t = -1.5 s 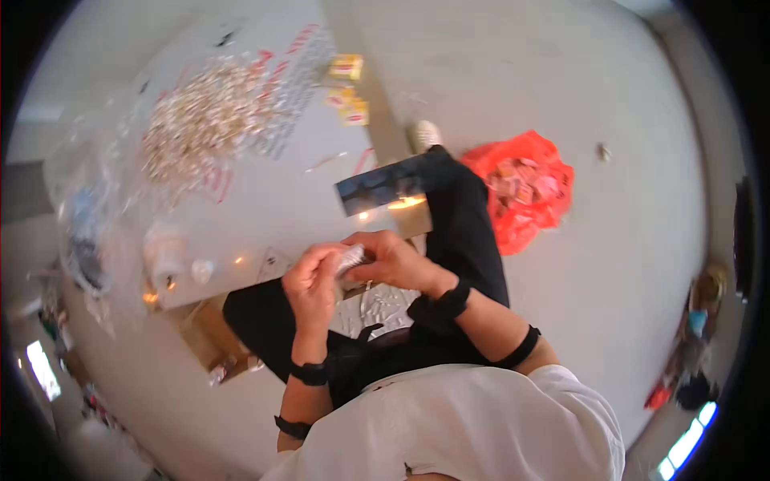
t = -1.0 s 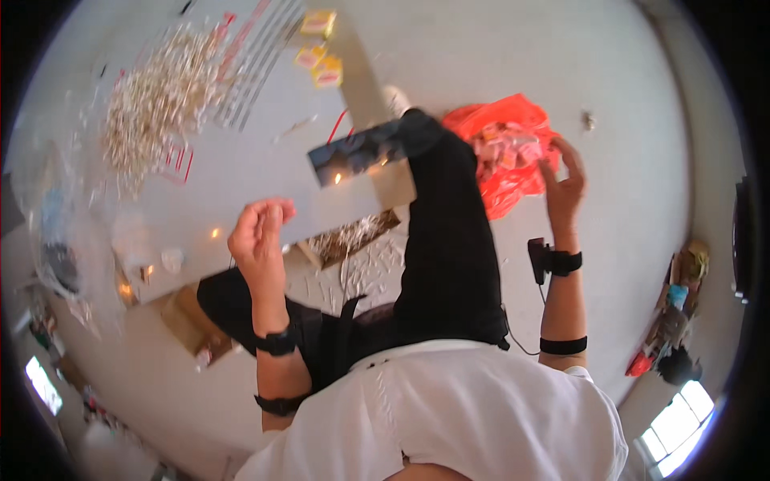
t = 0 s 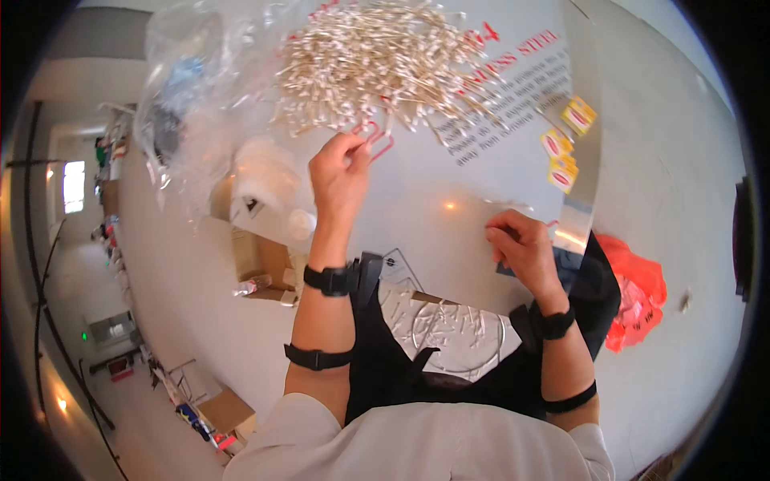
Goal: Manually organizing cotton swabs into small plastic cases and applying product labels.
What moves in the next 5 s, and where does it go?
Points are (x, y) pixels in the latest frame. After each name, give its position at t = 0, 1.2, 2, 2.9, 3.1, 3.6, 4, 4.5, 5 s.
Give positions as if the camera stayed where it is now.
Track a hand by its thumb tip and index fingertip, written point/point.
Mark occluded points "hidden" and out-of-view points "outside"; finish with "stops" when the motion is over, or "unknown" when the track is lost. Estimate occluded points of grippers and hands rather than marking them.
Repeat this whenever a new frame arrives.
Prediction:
small clear plastic bag: hidden (425, 266) (477, 284) (544, 312) (553, 307) (558, 322) (577, 303) (626, 251) (612, 260)
left hand: (364, 147)/(360, 145) (402, 275)/(390, 276) (327, 229)/(325, 221) (494, 282)/(487, 287) (509, 288)/(499, 295) (535, 301)/(524, 308) (536, 274)/(555, 265) (603, 232)/(606, 229) (590, 241)/(595, 237)
right hand: (490, 232)/(488, 234) (423, 264)/(417, 257) (465, 257)/(458, 263) (519, 303)/(532, 300) (520, 305)/(528, 300) (542, 296)/(538, 305) (543, 299)/(546, 303) (615, 276)/(603, 277) (588, 264)/(584, 267)

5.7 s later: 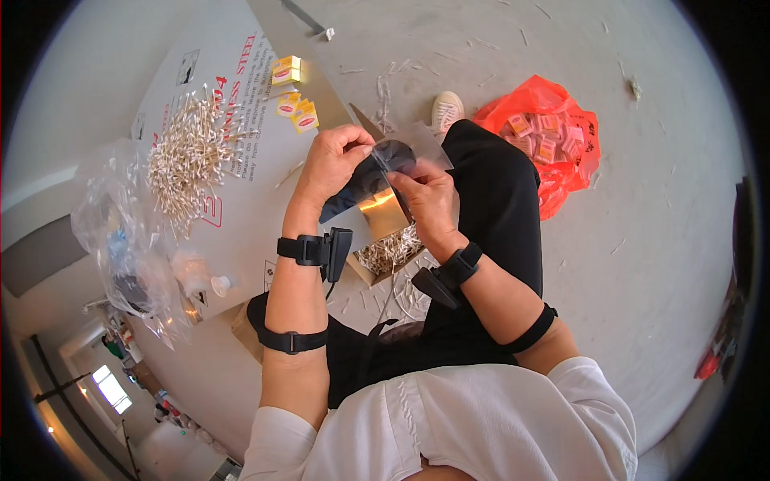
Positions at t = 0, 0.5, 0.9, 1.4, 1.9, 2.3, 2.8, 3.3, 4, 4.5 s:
small clear plastic bag: (411, 153) (385, 165) (374, 170) (341, 178) (336, 171) stops
small bunch of cotton swabs: hidden hidden hidden hidden hidden (227, 160) (266, 184) (275, 190) (285, 203) (298, 214)
left hand: (369, 149)/(370, 146) (355, 156)/(355, 154) (347, 163)/(340, 162) (265, 223)/(259, 222) (239, 194)/(229, 184) (232, 171)/(227, 158) (276, 203)/(265, 188) (260, 213)/(259, 191) (302, 222)/(275, 196) (306, 227)/(286, 205)
right hand: (388, 174)/(395, 179) (375, 192)/(382, 194) (387, 203)/(408, 218) (333, 173)/(331, 164) (310, 212)/(307, 208) (305, 215)/(304, 209) (298, 208)/(284, 193) (299, 197)/(287, 186) (313, 179)/(294, 163) (325, 161)/(321, 152)

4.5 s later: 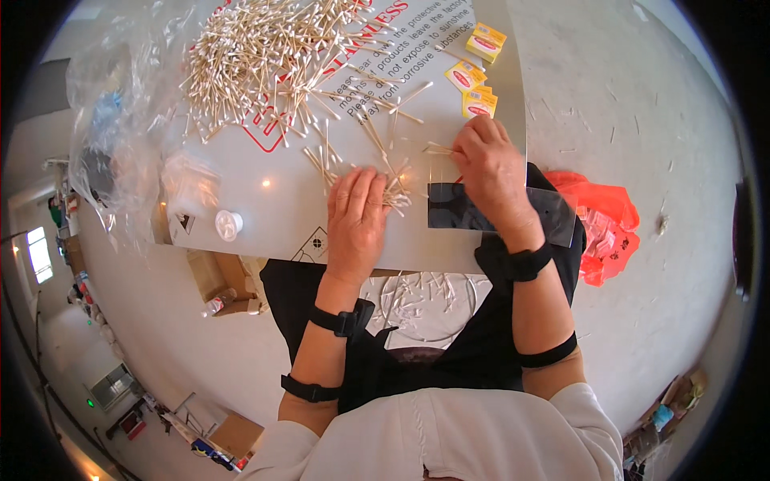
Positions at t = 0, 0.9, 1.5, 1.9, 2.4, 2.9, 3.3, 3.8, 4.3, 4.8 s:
small bunch of cotton swabs: (385, 190) (402, 189) (407, 191) (408, 194) (398, 201) (412, 204) (411, 203) (417, 204) (422, 196) (413, 182)
left hand: (383, 208)/(380, 174) (401, 205)/(389, 164) (416, 213)/(406, 162) (414, 216)/(397, 165) (412, 221)/(397, 174) (418, 226)/(406, 177) (420, 226)/(407, 177) (426, 229)/(406, 176) (445, 227)/(412, 169) (364, 176)/(354, 159)
right hand: (457, 157)/(461, 147) (417, 200)/(414, 170) (432, 200)/(427, 173) (446, 189)/(449, 181) (481, 153)/(488, 147) (429, 183)/(431, 176) (421, 181)/(423, 169) (423, 175)/(414, 169) (454, 145)/(453, 136) (456, 146)/(456, 141)

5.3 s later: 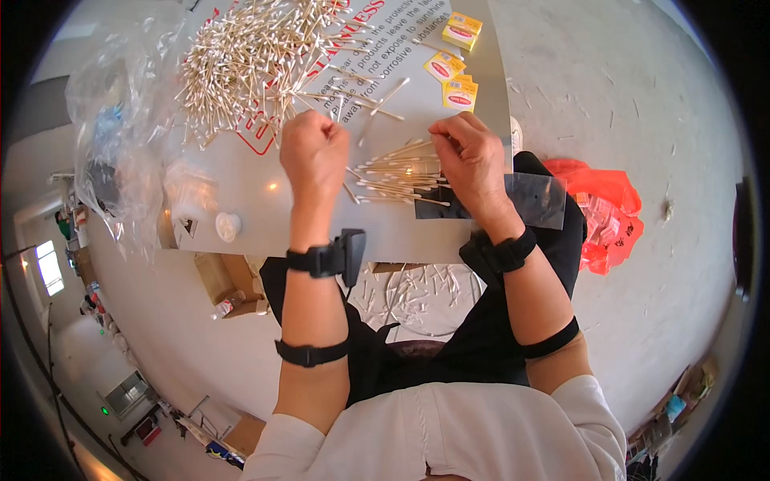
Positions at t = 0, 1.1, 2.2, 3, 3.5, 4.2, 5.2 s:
small bunch of cotton swabs: (399, 176) (405, 171) (409, 158) (397, 165) stops
left hand: (333, 124)/(327, 130) (419, 215)/(392, 157) (396, 193)/(388, 160) (315, 204)/(311, 181) (386, 206)/(388, 195) (364, 207)/(366, 194) unknown
right hand: (437, 136)/(436, 133) (464, 145)/(466, 127) (433, 129)/(432, 114) (420, 252)/(427, 245) (457, 203)/(463, 205) (436, 199)/(439, 191) (452, 134)/(453, 115)

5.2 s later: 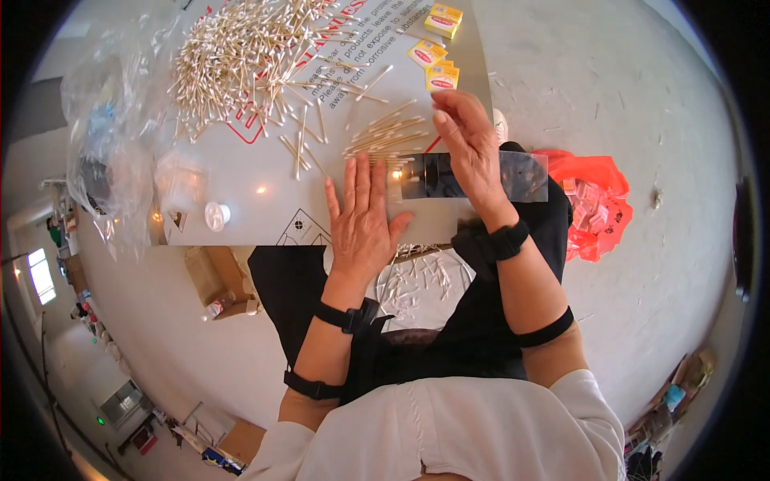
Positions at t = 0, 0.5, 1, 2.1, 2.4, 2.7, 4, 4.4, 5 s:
small bunch of cotton swabs: (383, 151) (384, 151) (388, 167) (379, 162) (380, 163) (380, 166) (379, 169) stops
right hand: (432, 116)/(433, 99) (403, 112)/(394, 86) (430, 103)/(411, 87) (413, 122)/(408, 106) (388, 137)/(387, 127) (389, 140)/(389, 134) (405, 117)/(399, 95) (437, 122)/(421, 103) (440, 165)/(436, 138)

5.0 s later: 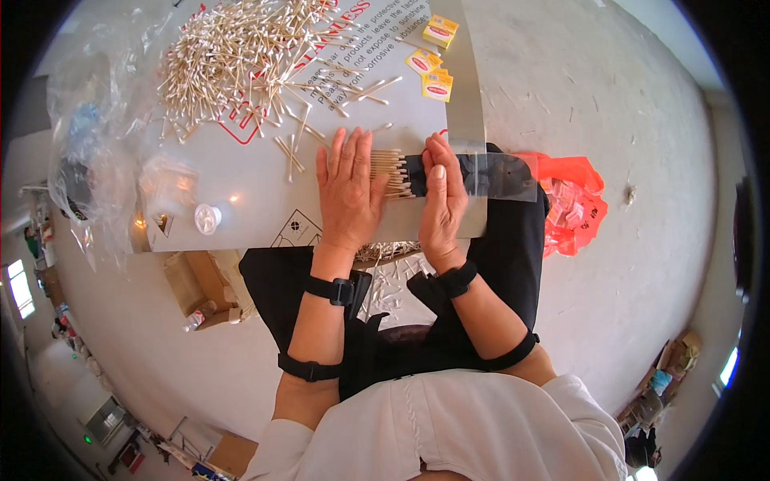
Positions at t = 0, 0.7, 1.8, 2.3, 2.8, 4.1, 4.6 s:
small bunch of cotton swabs: (379, 173) (377, 161) stops
left hand: (388, 176)/(366, 133) (411, 215)/(382, 157) (404, 208)/(378, 154) (399, 212)/(376, 159) (402, 227)/(381, 179) (333, 138)/(320, 110) (321, 122)/(319, 94)
right hand: (436, 165)/(431, 140) (438, 169)/(428, 148) (410, 184)/(411, 169) (409, 187)/(409, 179) (429, 170)/(428, 154) (421, 116)/(415, 95) (421, 114)/(413, 92)

